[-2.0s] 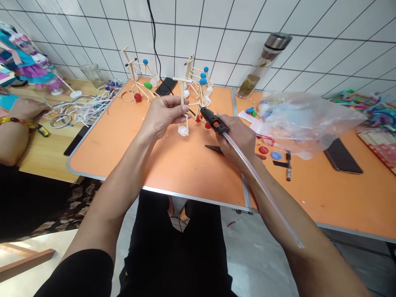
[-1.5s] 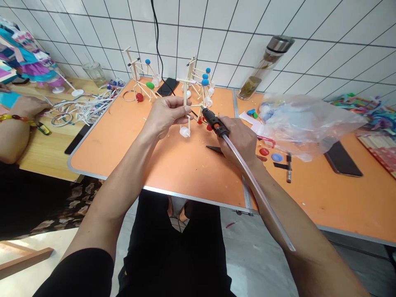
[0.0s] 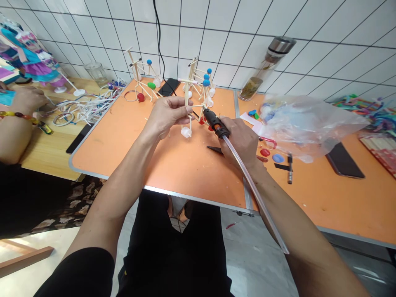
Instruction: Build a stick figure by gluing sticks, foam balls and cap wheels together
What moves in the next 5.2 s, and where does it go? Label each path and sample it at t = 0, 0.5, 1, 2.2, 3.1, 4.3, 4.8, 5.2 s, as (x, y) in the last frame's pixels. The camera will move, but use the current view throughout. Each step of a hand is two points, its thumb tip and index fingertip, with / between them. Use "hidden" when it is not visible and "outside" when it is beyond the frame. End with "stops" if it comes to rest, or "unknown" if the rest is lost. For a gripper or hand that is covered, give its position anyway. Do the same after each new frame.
black hot glue gun: (217, 125) (219, 123) (215, 125) (215, 125) (230, 114) stops
left hand: (200, 106)/(191, 105) (199, 107)/(191, 105) (198, 106)/(190, 104) (198, 106)/(190, 105) (204, 110)/(195, 111) (207, 112)/(197, 113) (206, 110)/(195, 112) (206, 109)/(194, 111)
right hand: (217, 129)/(216, 118) (219, 128)/(218, 117) (217, 131)/(216, 119) (218, 130)/(216, 119) (226, 120)/(224, 123) (227, 119)/(225, 126) (228, 119)/(226, 125) (227, 119)/(225, 122)

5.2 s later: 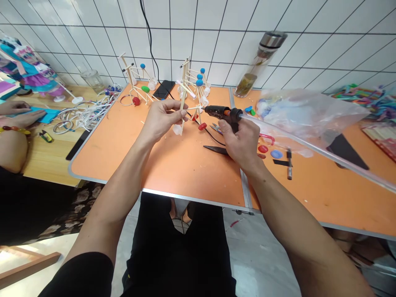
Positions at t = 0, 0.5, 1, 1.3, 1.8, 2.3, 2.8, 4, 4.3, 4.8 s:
black hot glue gun: (224, 113) (224, 112) (223, 113) (223, 113) (221, 116) (224, 113) (224, 112) (230, 108) stops
wooden stick figure with red cap wheels: (191, 112) (191, 113) (191, 113) (191, 113) (191, 113) (189, 111) (190, 111) (180, 116) (178, 116) (176, 115)
left hand: (197, 109)/(186, 112) (198, 110)/(188, 112) (196, 111)/(188, 113) (197, 112)/(190, 113) (195, 109)/(188, 111) (194, 106)/(184, 107) (194, 106)/(184, 108) (174, 112)/(174, 107) (174, 113)/(173, 108) (172, 110)/(172, 106)
right hand: (220, 118)/(219, 121) (220, 120)/(218, 120) (219, 120)/(217, 119) (218, 120)/(216, 119) (216, 122)/(215, 119) (219, 121)/(218, 119) (220, 120)/(218, 118) (225, 113)/(225, 114) stops

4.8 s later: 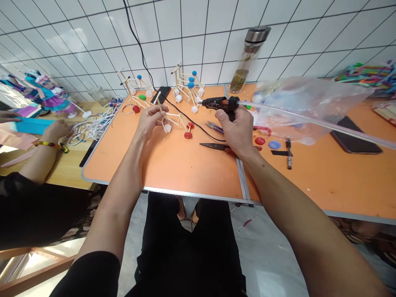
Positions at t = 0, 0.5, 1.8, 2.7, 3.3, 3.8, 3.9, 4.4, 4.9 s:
left hand: (167, 114)/(167, 110) (163, 114)/(164, 103) (170, 132)/(172, 109) stops

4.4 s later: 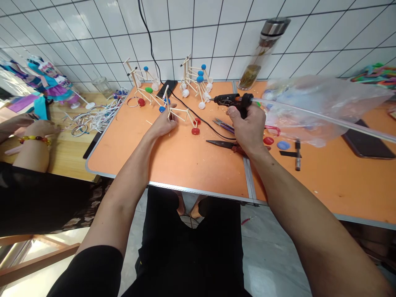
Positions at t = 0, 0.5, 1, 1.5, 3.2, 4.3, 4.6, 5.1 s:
black hot glue gun: (234, 101) (234, 101) (234, 100) (234, 100) (246, 93) (254, 92) (251, 93) (250, 94)
left hand: (174, 127)/(179, 105) (175, 127)/(180, 106) (174, 127)/(180, 106) (175, 127)/(180, 106) (156, 109)/(155, 101) (156, 104)/(156, 103) (155, 102)/(157, 103) (158, 101)/(157, 107)
right hand: (228, 105)/(229, 110) (228, 104)/(229, 109) (228, 105)/(229, 108) (229, 104)/(229, 108) (245, 95)/(240, 102) (250, 93)/(249, 102) (247, 94)/(247, 104) (245, 95)/(245, 105)

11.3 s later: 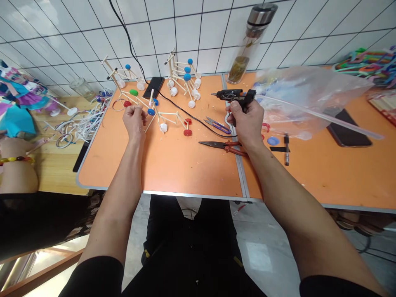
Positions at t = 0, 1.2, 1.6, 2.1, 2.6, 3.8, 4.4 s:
black hot glue gun: (235, 96) (240, 91) (243, 90) (242, 89) (243, 91) (240, 93) (230, 98)
short wooden stick: hidden hidden hidden hidden hidden (214, 152) (211, 134)
left hand: (141, 105)/(140, 112) (184, 98)/(185, 106) (217, 119)/(217, 124) (216, 120)/(218, 124) (217, 118)/(219, 120) (215, 153)/(222, 150) (212, 137)/(211, 132)
right hand: (230, 98)/(231, 105) (239, 93)/(234, 100) (242, 90)/(236, 100) (239, 90)/(236, 99) (239, 90)/(235, 101) (237, 94)/(233, 102) (221, 104)/(227, 106)

